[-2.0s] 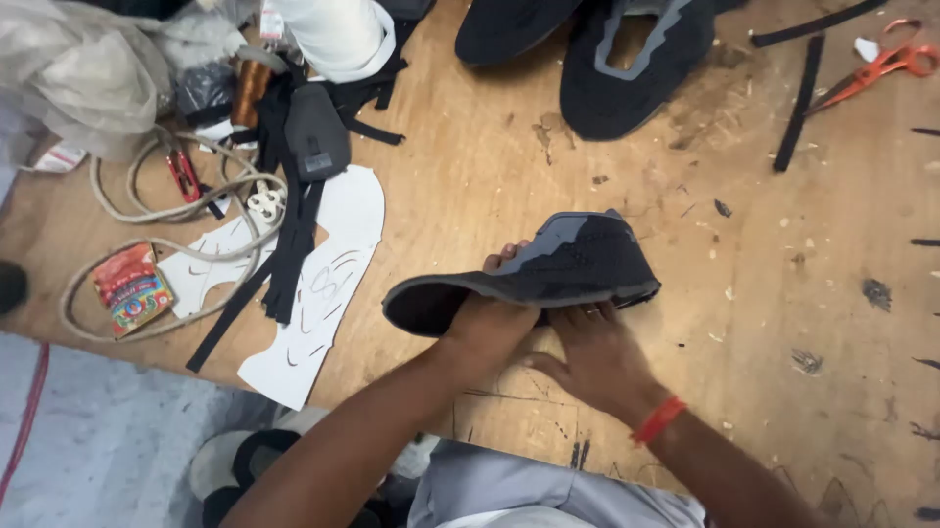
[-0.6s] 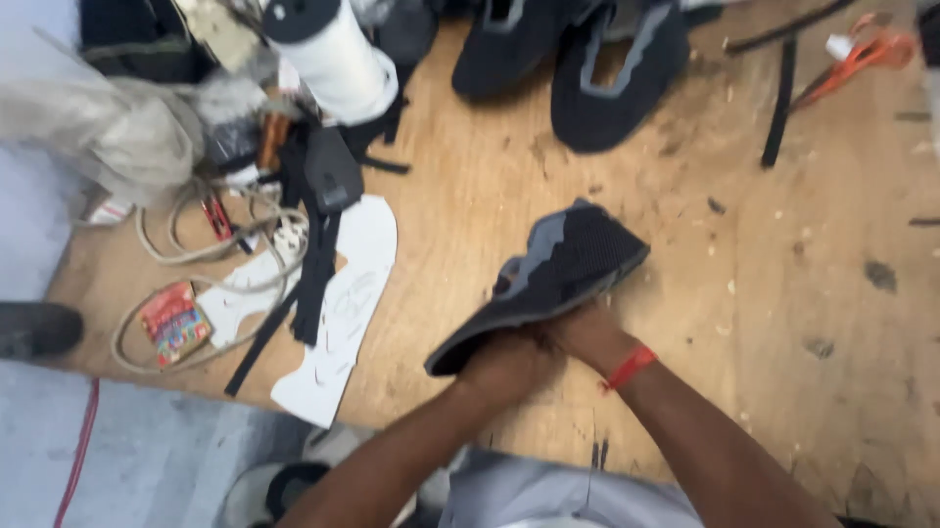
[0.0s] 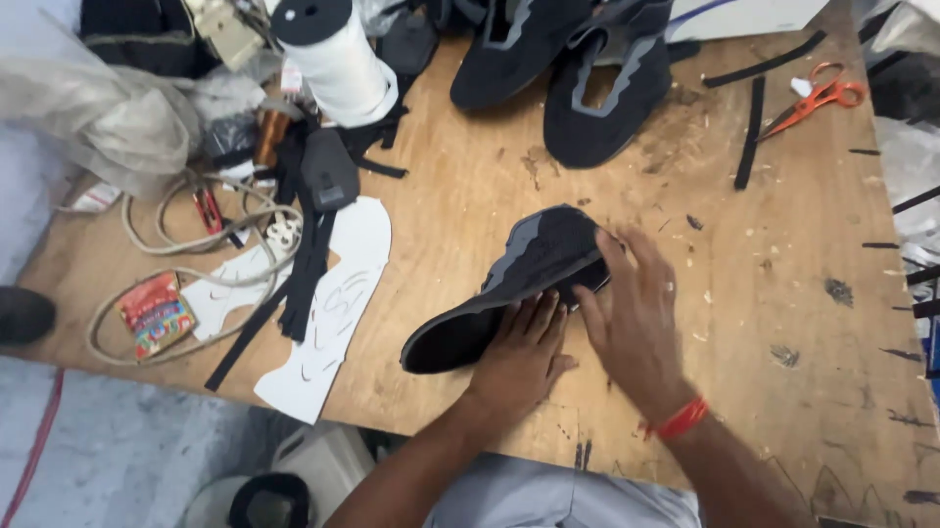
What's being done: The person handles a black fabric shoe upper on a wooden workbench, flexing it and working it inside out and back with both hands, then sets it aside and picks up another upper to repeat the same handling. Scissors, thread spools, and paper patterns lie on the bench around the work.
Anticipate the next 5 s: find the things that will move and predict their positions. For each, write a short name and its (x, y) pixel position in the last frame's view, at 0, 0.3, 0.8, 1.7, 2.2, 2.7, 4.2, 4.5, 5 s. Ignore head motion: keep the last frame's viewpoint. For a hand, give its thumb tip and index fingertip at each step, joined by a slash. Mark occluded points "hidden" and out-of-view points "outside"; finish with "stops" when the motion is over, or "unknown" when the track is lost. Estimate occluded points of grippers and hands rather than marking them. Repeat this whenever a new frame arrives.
black shoe upper with grey trim: (514, 282) (509, 270) (588, 294) (594, 289) (606, 279) (606, 295) (609, 286) (583, 286) (588, 276)
left hand: (574, 361)/(564, 310) (547, 312)/(523, 261) (518, 314)/(533, 284) (544, 309)/(548, 293) (561, 326)/(555, 295) (556, 353)/(556, 314) (619, 411)/(596, 343) (623, 456)/(612, 439) (514, 268)/(527, 227)
right hand: (588, 284)/(602, 238) (583, 262)/(566, 238) (564, 303)/(548, 275) (592, 296)/(587, 270) (595, 285)/(578, 266) (604, 310)/(586, 281) (559, 333)/(540, 310) (524, 335)/(513, 311) (533, 326)/(528, 296)

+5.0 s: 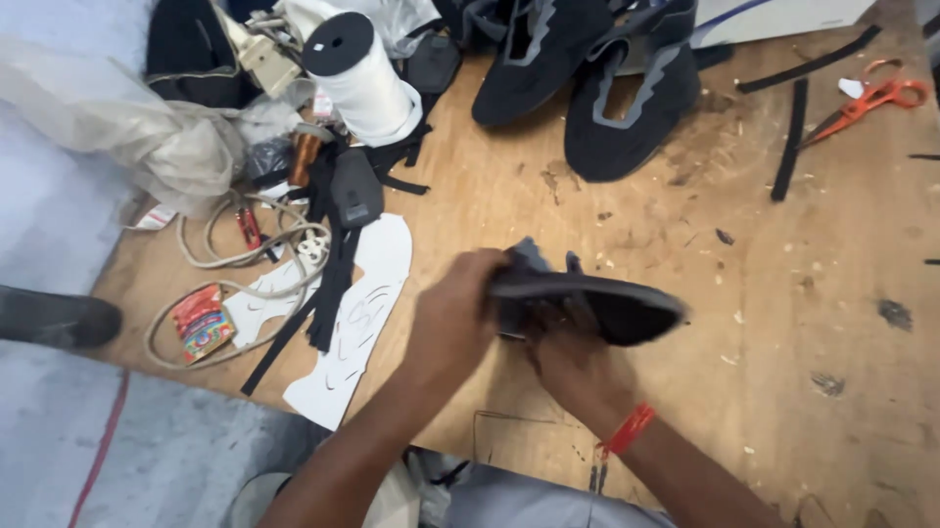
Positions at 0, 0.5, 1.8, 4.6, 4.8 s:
black shoe upper with grey trim: (573, 301) (524, 304) (516, 296) hidden hidden
black shoe upper with grey trim: (629, 103) (629, 103) (629, 103) (590, 386) (580, 367)
left hand: (493, 294)/(502, 255) (489, 334)/(481, 320) (488, 351)/(485, 342) (535, 341)/(553, 295) (513, 251)/(529, 214)
right hand: (524, 348)/(520, 318) (515, 368)/(533, 331) (523, 347)/(511, 329) unknown

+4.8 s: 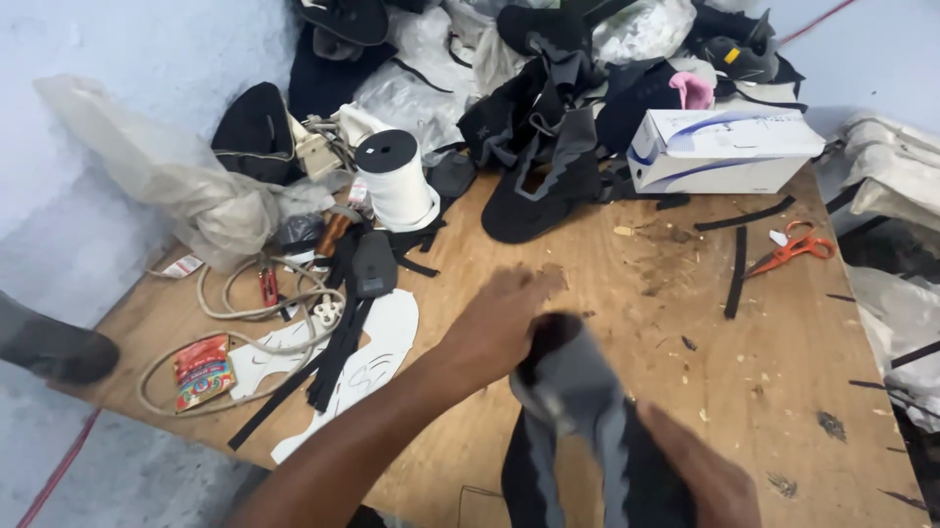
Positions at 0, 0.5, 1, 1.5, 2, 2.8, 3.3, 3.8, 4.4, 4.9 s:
black shoe upper with grey trim: (587, 433) (543, 374) (575, 337) (605, 357) (604, 360) (600, 345) (621, 365) (614, 374) (598, 353) (587, 373)
left hand: (537, 319)/(554, 289) (566, 415)/(571, 391) (551, 401)/(569, 364) (574, 392)/(579, 376) (601, 409)/(600, 373) (598, 411)/(585, 370) (617, 394)/(613, 378) (606, 429)/(604, 400) (574, 371)/(580, 363) (553, 429)/(567, 406)
right hand: (662, 457)/(646, 410) (615, 403)/(613, 387) (588, 366)/(584, 356) (608, 390)/(608, 366) (609, 385)/(613, 387) (587, 353)/(587, 348) (608, 413)/(594, 415) (605, 408)/(597, 396) (612, 425)/(601, 387) (611, 416)/(598, 393)

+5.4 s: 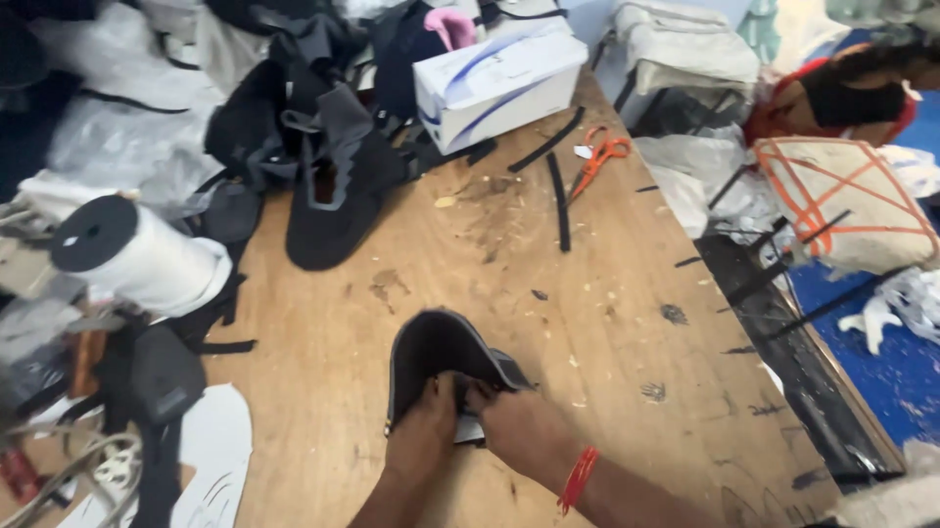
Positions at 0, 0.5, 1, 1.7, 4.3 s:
black shoe upper with grey trim: (448, 374) (492, 412) (495, 393) (487, 387) hidden
left hand: (448, 408)/(449, 381) (495, 437)/(477, 396) (477, 480)/(478, 474) (471, 463)/(479, 427) unknown
right hand: (494, 413)/(480, 387) (500, 431)/(479, 394) (511, 407)/(498, 395) (510, 412)/(491, 396) unknown

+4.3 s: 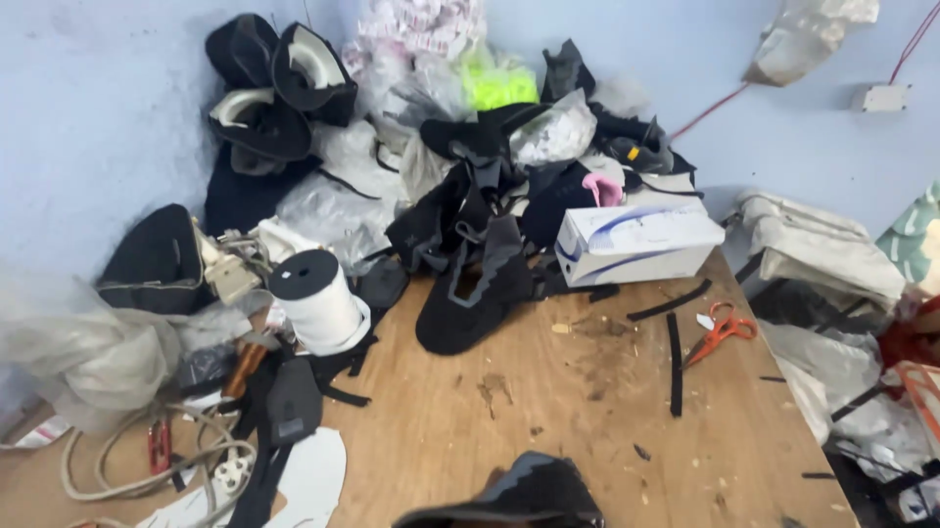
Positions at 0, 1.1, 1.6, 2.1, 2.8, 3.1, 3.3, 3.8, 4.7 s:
black shoe upper with grey trim: hidden hidden hidden (507, 478) (485, 478) (464, 502) (507, 443) (567, 492) (576, 479)

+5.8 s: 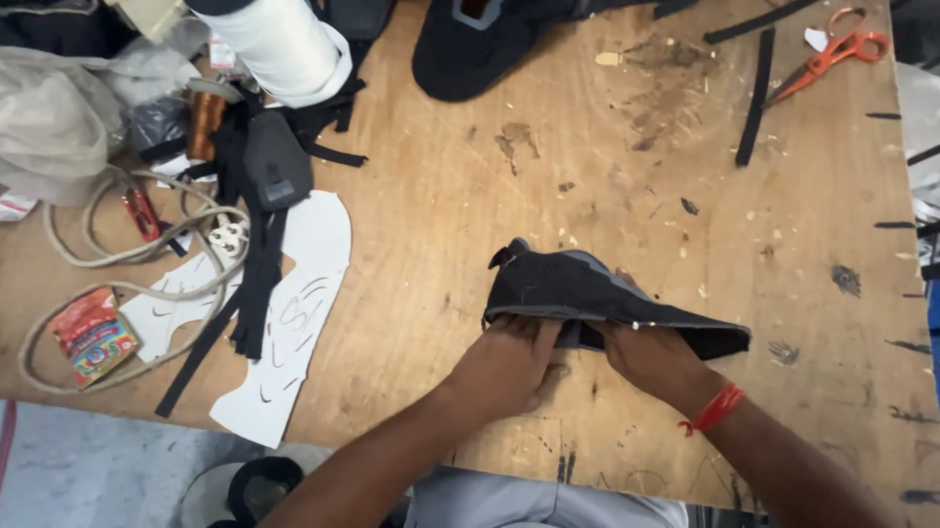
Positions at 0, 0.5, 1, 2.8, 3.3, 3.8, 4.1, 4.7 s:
black shoe upper with grey trim: (473, 44) (473, 44) (473, 44) (510, 2) (559, 144) (616, 304) (586, 323) (537, 339)
left hand: (558, 376)/(548, 314) (585, 381)/(573, 303) (591, 422)/(571, 343) (487, 84)/(491, 29) (566, 192)/(541, 150) (589, 374)/(565, 331) (549, 299)/(548, 224) (488, 167)/(492, 151)
right hand: (613, 334)/(578, 297) (591, 372)/(561, 358) (558, 326)/(535, 301) unknown

